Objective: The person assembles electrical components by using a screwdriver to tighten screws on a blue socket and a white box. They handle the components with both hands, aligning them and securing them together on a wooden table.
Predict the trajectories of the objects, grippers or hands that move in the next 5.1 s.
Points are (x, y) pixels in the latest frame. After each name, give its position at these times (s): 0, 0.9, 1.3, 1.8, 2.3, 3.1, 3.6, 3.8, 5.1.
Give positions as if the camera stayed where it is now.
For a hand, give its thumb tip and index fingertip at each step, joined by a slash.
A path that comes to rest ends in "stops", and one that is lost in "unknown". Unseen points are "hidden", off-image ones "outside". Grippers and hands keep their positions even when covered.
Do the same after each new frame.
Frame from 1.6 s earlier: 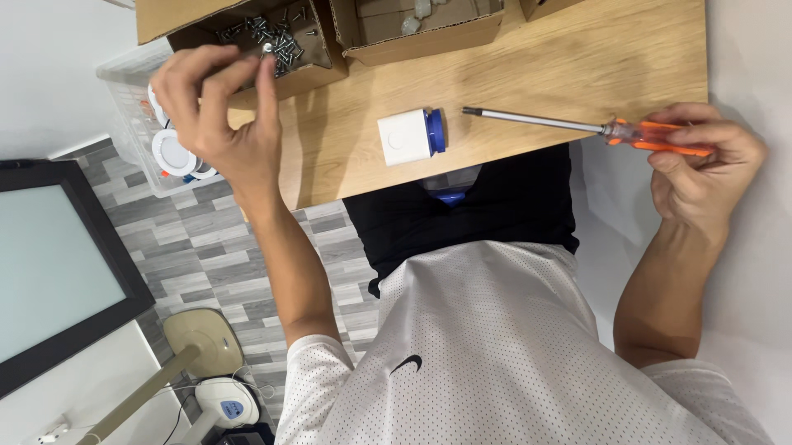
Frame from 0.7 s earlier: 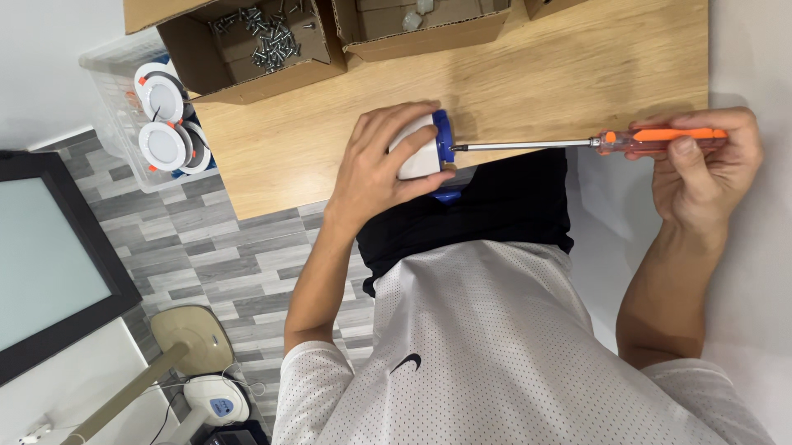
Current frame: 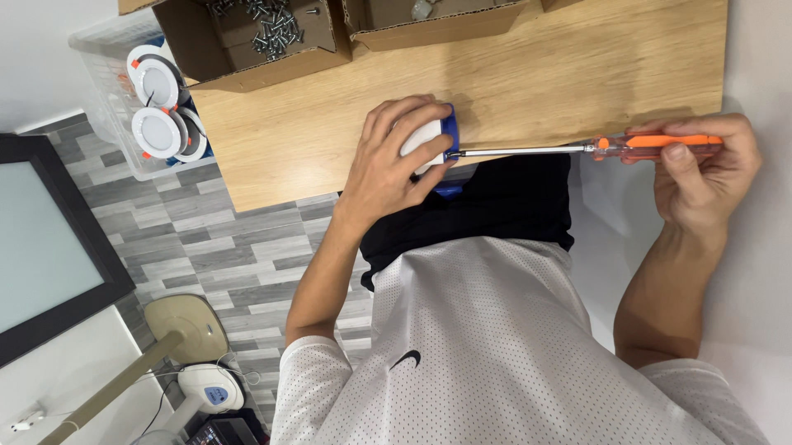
blue socket with flip lid and black back: (450, 133) (453, 131) (455, 135) (456, 143) (453, 151) stops
orange screwdriver handle: (660, 146) (658, 149) (654, 154) (652, 155) (642, 139) (640, 139) (639, 140) (634, 144) (654, 148)
metal screwdriver shaft: (520, 151) (520, 152) (521, 151) (520, 145) (523, 132) (518, 133) (516, 138) (514, 143) (527, 139)
right hand: (672, 145)/(678, 130) (671, 144)/(667, 135) (668, 143)/(660, 141) (667, 137)/(644, 152) (632, 156)/(642, 139) (624, 160)/(646, 143) (618, 155)/(636, 138) (626, 155)/(632, 129) (641, 164)/(655, 155)

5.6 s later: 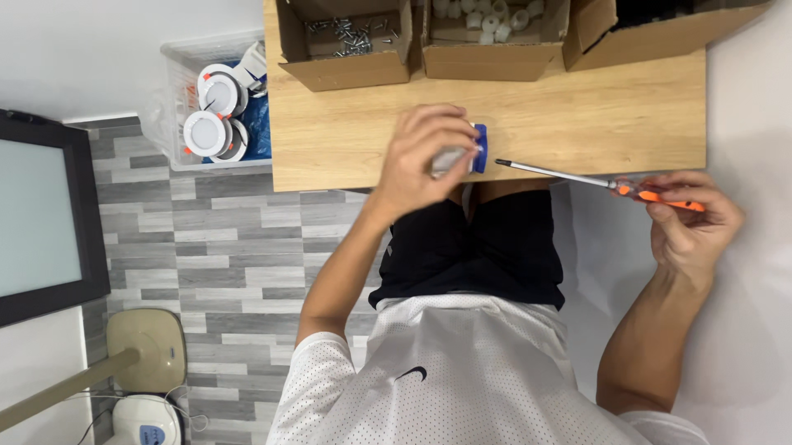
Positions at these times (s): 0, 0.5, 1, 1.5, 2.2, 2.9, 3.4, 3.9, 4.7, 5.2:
blue socket with flip lid and black back: (479, 148) (481, 146) (482, 149) (483, 136) (503, 136) outside outside outside outside outside
white plastic socket box: (450, 153) (455, 146) (463, 152) (460, 149) (473, 148) (479, 140) stops
orange screwdriver handle: (660, 198) (647, 178) (610, 141) (623, 128) (632, 125) (632, 125) (622, 138) (582, 119) outside outside
metal screwdriver shaft: (554, 173) (550, 141) (525, 106) (530, 102) (542, 98) (542, 98) (511, 103) (512, 88) outside outside
left hand: (474, 149)/(471, 147) (361, 26)/(355, 41) (484, 178)/(491, 122) (498, 173)/(506, 121) (514, 180)/(522, 123) (187, 37)/outside outside outside outside outside
right hand: (649, 202)/(665, 197) (634, 180)/(648, 176) (604, 139)/(612, 134) (595, 139)/(617, 125) (524, 113)/(521, 111) outside (529, 132)/(537, 109) (545, 106)/(540, 96) outside outside

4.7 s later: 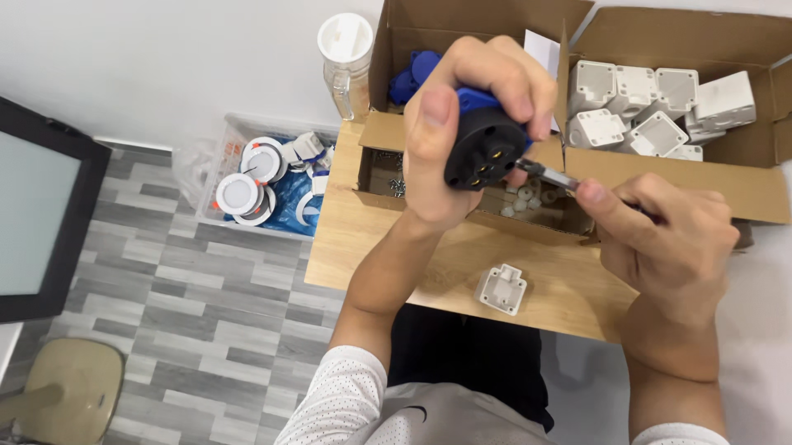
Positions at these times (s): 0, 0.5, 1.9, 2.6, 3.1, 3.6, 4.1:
blue socket with flip lid and black back: (485, 141) (518, 139) (524, 110) (520, 83) (511, 102) (516, 83) (477, 45)
orange screwdriver handle: (631, 210) (638, 205) (612, 187) (593, 160) (595, 185) hidden hidden
metal screwdriver shaft: (552, 176) (552, 165) (532, 144) (520, 115) (513, 146) (510, 124) (542, 96)
left hand: (440, 90)/(520, 110) (498, 79)/(547, 115) (497, 47)/(549, 87) (499, 20)/(542, 55) (480, 37)/(534, 73) (493, 22)/(536, 55) outside/(492, 9)
right hand: (607, 184)/(583, 186) (597, 174)/(570, 172) (596, 157)/(559, 156) (591, 142)/(555, 128) (614, 163)/(551, 160) (590, 150)/(544, 139) (605, 130)/(590, 113)

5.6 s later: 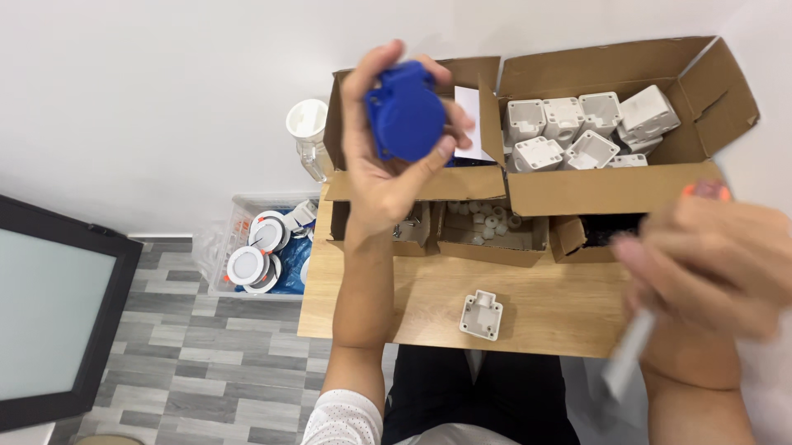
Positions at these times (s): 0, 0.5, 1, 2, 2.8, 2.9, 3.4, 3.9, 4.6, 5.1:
blue socket with flip lid and black back: (406, 114) (526, 144) (525, 158) (517, 159) (503, 127) (501, 127) (511, 133) (514, 129) (517, 134) (521, 129)
orange screwdriver handle: (703, 198) (649, 195) (601, 192) (593, 186) (615, 169) (607, 167) (599, 164) (599, 165) (596, 168) (604, 172)
metal screwdriver shaft: (629, 352) (521, 234) (593, 245) (582, 226) (631, 155) (597, 146) (586, 161) (607, 133) (616, 129) (661, 139)
left hand: (453, 140)/(398, 54) (506, 135)/(547, 98) (491, 115)/(537, 122) (486, 111)/(534, 115) (515, 150)/(505, 97) (521, 155)/(501, 93) (521, 159)/(512, 86) (523, 154)/(518, 94) (503, 155)/(533, 119) (521, 152)/(528, 115)
right hand: (623, 274)/(625, 236) (505, 182)/(541, 127) (532, 203)/(551, 142) (511, 195)/(543, 132) (567, 145)/(564, 103) (558, 145)/(549, 104) (544, 141)/(552, 120) (535, 150)/(550, 109) (536, 151)/(553, 104) (544, 148)/(563, 98)

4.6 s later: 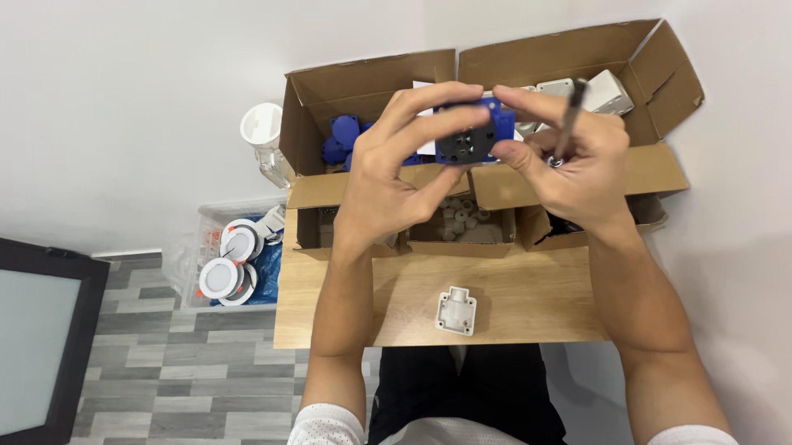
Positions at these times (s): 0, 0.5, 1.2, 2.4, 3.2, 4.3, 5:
blue socket with flip lid and black back: (473, 131) (475, 127) (387, 118) hidden hidden hidden hidden
white plastic socket box: (457, 311) (457, 311) (457, 311) (462, 240) (496, 181) (513, 188) (504, 186)
orange screwdriver handle: (553, 161) (561, 164) (511, 224) (527, 244) (583, 211) (591, 216) (585, 211)
metal screwdriver shaft: (569, 120) (612, 128) (453, 232) (459, 267) (613, 257) (687, 276) (652, 270)
left hand: (460, 154)/(484, 117) (474, 151)/(478, 113) (407, 141)/(373, 83) (362, 110)/(339, 121) (479, 213)/(485, 119) (473, 237)/(488, 123) (478, 232)/(489, 122)
right hand: (494, 146)/(506, 98) (501, 143)/(515, 92) (467, 226)/(465, 196) (496, 270)/(462, 214) (490, 209)/(538, 132) (501, 246)/(553, 140) (492, 233)/(545, 142)

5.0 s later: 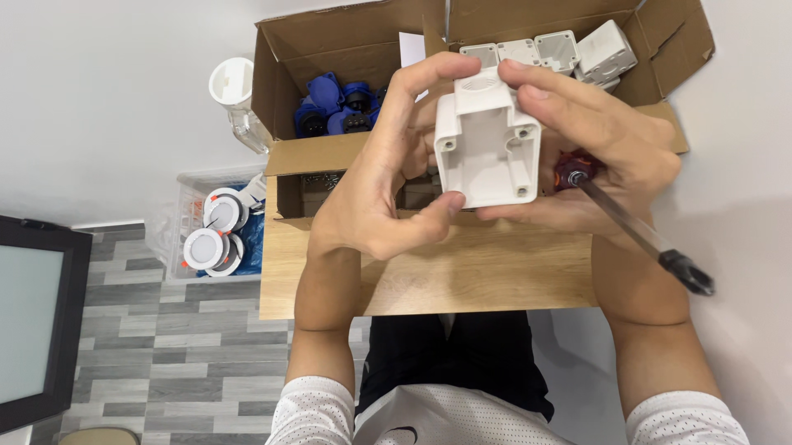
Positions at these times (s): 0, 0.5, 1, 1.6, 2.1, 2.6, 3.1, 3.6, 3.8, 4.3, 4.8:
white plastic socket box: (488, 142) (486, 141) (476, 149) (437, 289) (408, 314) (409, 300) (409, 300) (414, 305) (413, 302) stops
orange screwdriver handle: (575, 172) (573, 170) (566, 171) (515, 277) (499, 343) (465, 378) (416, 388) (420, 356) stops
metal screwdriver shaft: (643, 235) (633, 227) (618, 218) (508, 259) (592, 339) (582, 386) (611, 377) (513, 372) (505, 373) (493, 386) (491, 392)
left hand: (459, 196)/(473, 69) (464, 194)/(470, 72) (485, 187)/(469, 86) (443, 324)/(433, 225) (446, 337)/(409, 289) (452, 358)/(415, 307) (446, 397)/(434, 370) (467, 369)/(426, 313) (460, 360)/(429, 314) (446, 351)/(433, 316) (448, 352)/(436, 317)
right hand: (476, 197)/(535, 92) (476, 200)/(528, 92) (472, 208)/(511, 103) (461, 304)/(450, 237) (562, 337)/(521, 325) (515, 389)/(506, 380) (622, 388)/(606, 377) (476, 363)/(477, 348) (469, 361)/(472, 349) (464, 368)/(466, 353) (465, 370)/(464, 357)

